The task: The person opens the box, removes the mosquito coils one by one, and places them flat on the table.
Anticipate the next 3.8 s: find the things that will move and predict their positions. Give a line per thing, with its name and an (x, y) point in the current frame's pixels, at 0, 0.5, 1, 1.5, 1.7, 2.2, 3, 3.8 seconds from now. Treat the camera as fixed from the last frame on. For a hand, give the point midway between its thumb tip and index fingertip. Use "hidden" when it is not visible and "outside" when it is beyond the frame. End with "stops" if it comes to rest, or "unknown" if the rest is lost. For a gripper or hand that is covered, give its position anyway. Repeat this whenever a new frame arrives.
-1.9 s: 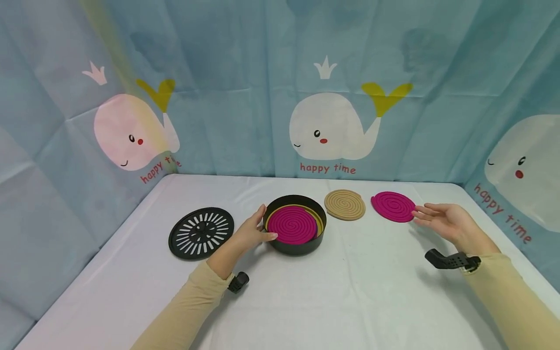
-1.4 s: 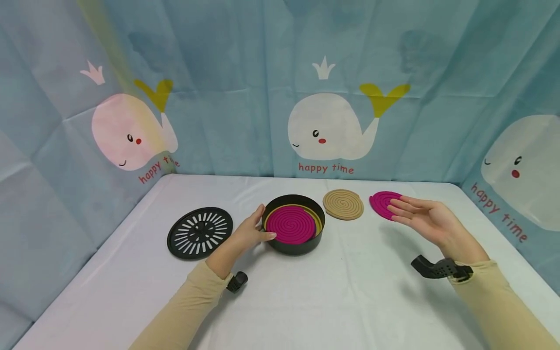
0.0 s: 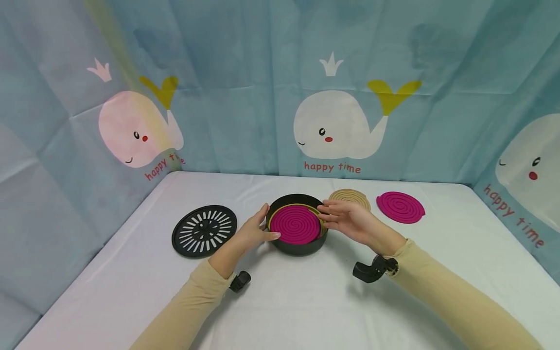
magenta mosquito coil: (296, 226) (296, 226) (296, 225) (296, 226) (296, 224) (296, 222) (297, 219) (365, 203)
right hand: (322, 204) (315, 201) (311, 201) (311, 203) (313, 200) (306, 202) (304, 212) (376, 198)

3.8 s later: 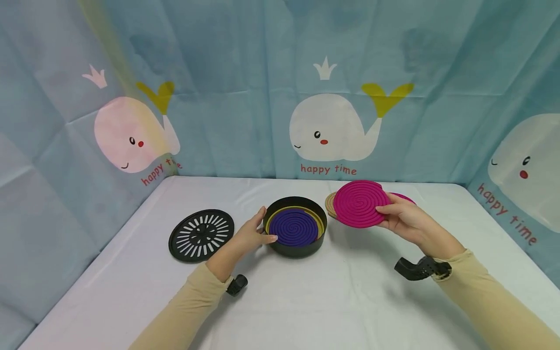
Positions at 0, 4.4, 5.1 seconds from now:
magenta mosquito coil: (361, 204) (447, 213) (447, 213)
right hand: (372, 199) (473, 220) (438, 215)

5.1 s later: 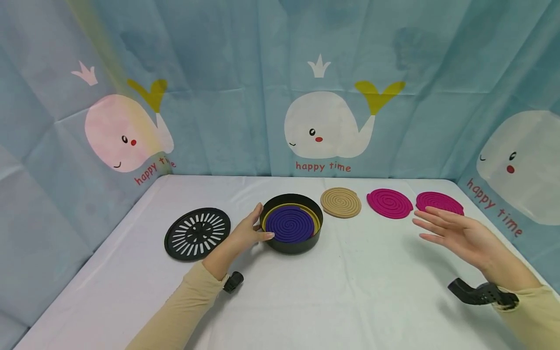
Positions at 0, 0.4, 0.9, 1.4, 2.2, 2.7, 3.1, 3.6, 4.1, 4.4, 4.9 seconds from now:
right hand: (430, 209) (405, 214) (376, 214) (349, 209) (323, 207) (313, 203) (303, 203) (303, 202) stops

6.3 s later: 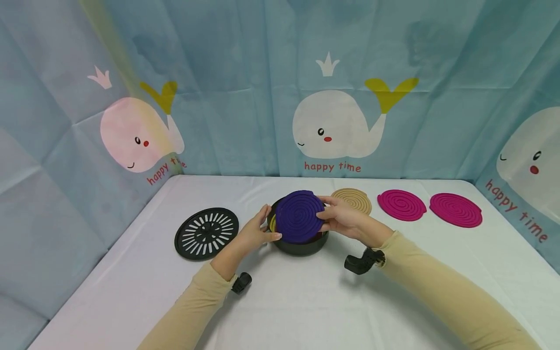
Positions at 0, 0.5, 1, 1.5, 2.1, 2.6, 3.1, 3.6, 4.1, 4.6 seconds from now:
purple mosquito coil: (300, 217) (334, 214) (366, 230) (363, 250) stops
right hand: (311, 207) (347, 206) (378, 222) (373, 237) (384, 234) (385, 226) (362, 207) (333, 203) (319, 203) (313, 201)

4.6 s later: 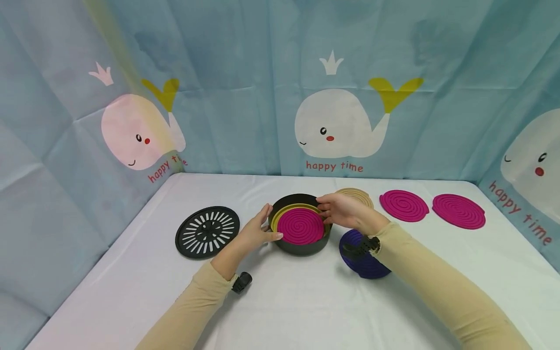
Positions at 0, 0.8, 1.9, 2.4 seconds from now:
magenta mosquito coil: (301, 227) (300, 226) (305, 219) (335, 216)
right hand: (315, 201) (310, 202) (312, 210) (347, 205)

